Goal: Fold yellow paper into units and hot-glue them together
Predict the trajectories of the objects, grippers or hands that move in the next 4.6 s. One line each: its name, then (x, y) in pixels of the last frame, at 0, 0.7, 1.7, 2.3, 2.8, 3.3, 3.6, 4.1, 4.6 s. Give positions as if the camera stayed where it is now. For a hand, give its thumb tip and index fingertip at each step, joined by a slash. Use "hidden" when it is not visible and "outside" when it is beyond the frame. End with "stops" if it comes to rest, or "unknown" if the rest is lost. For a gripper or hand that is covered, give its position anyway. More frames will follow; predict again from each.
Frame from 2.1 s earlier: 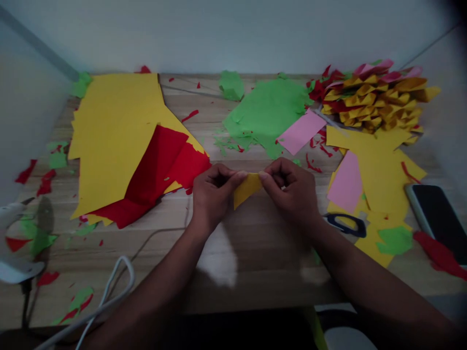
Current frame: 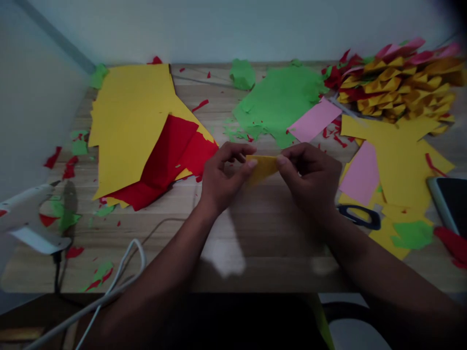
small folded yellow paper: (261, 167) (257, 172) (253, 175) (259, 171) (249, 175) (251, 172) (260, 170) (260, 166) (268, 172)
left hand: (256, 160)/(253, 156) (248, 156)/(248, 156) (259, 166)/(256, 162) (251, 166)/(253, 168) (260, 167)/(259, 164) (259, 170)/(260, 170) (254, 167)/(257, 167) (239, 155)/(244, 144) (260, 184)/(273, 148)
right hand: (277, 157)/(279, 163) (275, 161)/(276, 166) (269, 165)/(270, 168) (273, 164)/(273, 168) (268, 167)/(267, 169) (267, 169)/(268, 173) (271, 167)/(271, 171) (282, 154)/(286, 161) (278, 150)/(284, 157)

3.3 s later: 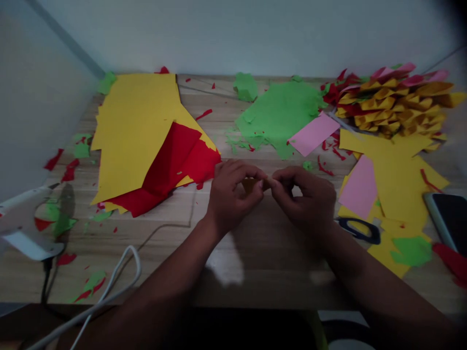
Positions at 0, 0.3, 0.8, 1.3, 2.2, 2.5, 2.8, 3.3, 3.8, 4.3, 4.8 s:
small folded yellow paper: (255, 184) (264, 182) (263, 178) (271, 184) (257, 180) (259, 192) (266, 182) (254, 209) (241, 243) stops
left hand: (262, 182)/(263, 182) (258, 178)/(260, 179) (243, 166)/(249, 157) (262, 196)/(277, 162) (258, 174)/(258, 171) (265, 185)/(262, 171) (253, 168)/(250, 157) (238, 203)/(238, 183) (226, 248)/(232, 242) (225, 247)/(231, 236) (222, 246)/(235, 231)
right hand: (270, 182)/(271, 185) (274, 180)/(274, 184) (285, 167)/(289, 175) (281, 163)/(287, 170) (279, 174)/(273, 167) (263, 181)/(267, 174) (274, 172)/(285, 158) (259, 207)/(257, 199) (251, 237)/(245, 231) (253, 245)/(239, 243) (253, 240)/(246, 242)

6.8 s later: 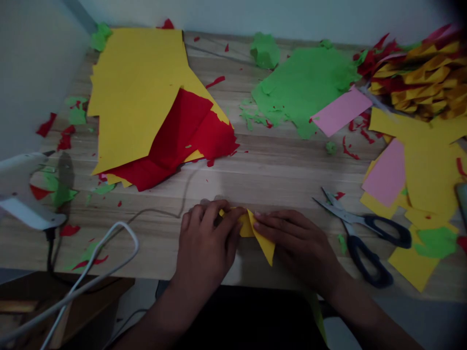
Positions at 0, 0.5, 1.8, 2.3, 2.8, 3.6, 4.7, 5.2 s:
left hand: (235, 223)/(243, 210) (232, 227)/(248, 215) (234, 225)/(243, 206) (236, 234)/(252, 218) (251, 251)/(259, 225) (240, 262)/(260, 228) (244, 261)/(265, 232) (245, 261)/(266, 231)
right hand: (271, 234)/(253, 228) (267, 236)/(252, 232) (271, 236)/(253, 230) (274, 240)/(255, 231) (295, 261)/(271, 243) (265, 226)/(248, 209) (266, 229)/(255, 217) (264, 226)/(250, 212)

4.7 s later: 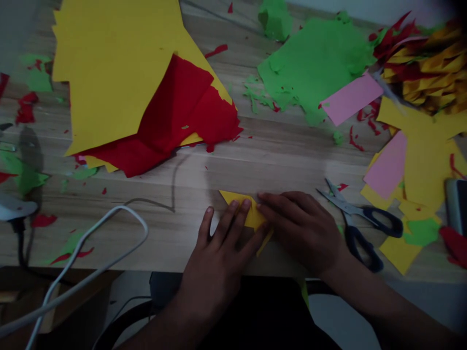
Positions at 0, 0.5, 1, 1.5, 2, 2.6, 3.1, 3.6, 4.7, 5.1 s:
small folded yellow paper: (250, 214) (251, 213) (252, 213) (250, 212) (251, 213) (248, 208) (248, 217) (248, 215) (250, 218) (271, 211)
left hand: (244, 250)/(268, 222) (244, 250)/(268, 221) (242, 249)/(270, 222) (245, 252)/(272, 223) (243, 249)/(270, 222) (233, 248)/(259, 219) (233, 248)/(260, 222) (230, 246)/(259, 220) (234, 252)/(261, 221) (267, 218)/(271, 193)
right hand: (269, 219)/(258, 207) (267, 216)/(253, 202) (296, 240)/(271, 224) (280, 229)/(263, 216) (269, 218)/(252, 204) (315, 234)/(304, 225) unknown

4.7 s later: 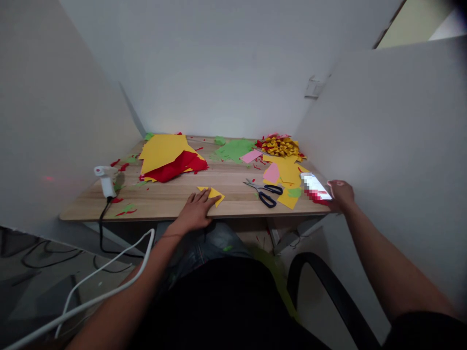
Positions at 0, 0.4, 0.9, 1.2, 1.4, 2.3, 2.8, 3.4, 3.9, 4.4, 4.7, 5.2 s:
small folded yellow paper: (213, 193) (223, 191) (221, 185) stops
left hand: (208, 219)/(219, 197) (219, 190)/(222, 185) (223, 186)/(218, 182) (220, 185)/(219, 181) (217, 183)/(218, 180) (215, 182)/(211, 184) stops
right hand: (324, 175)/(328, 173) (232, 183)/(234, 181) (223, 182)/(226, 179) (223, 182)/(226, 180) (225, 182)/(227, 178) (325, 197)/(329, 194) (320, 195)/(328, 192) (318, 191)/(327, 188) (317, 183)/(316, 180) (315, 183)/(311, 177) (330, 185)/(324, 182) (328, 188)/(324, 184)

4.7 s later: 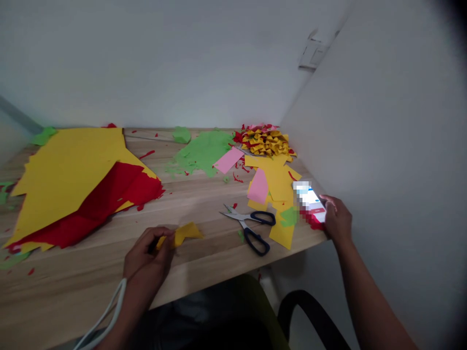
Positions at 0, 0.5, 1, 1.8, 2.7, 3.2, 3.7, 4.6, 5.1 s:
small folded yellow paper: (185, 231) (184, 232) (185, 233) (178, 237) (193, 233) (189, 250) (192, 234) (181, 227) (167, 220)
left hand: (174, 235)/(170, 235) (174, 234)/(170, 235) (173, 234)/(170, 236) (172, 235)/(169, 234) (188, 241)/(189, 231) (187, 251)/(188, 247) (177, 237)/(177, 243) (170, 228)/(174, 228) (155, 224)/(164, 225)
right hand: (330, 203)/(321, 195) (327, 207)/(320, 198) (319, 209)/(317, 200) (192, 249)/(179, 232) (199, 232)/(201, 224) (191, 239)/(200, 241) (204, 216)/(205, 215) (202, 218)/(204, 214) (199, 222)/(201, 218)

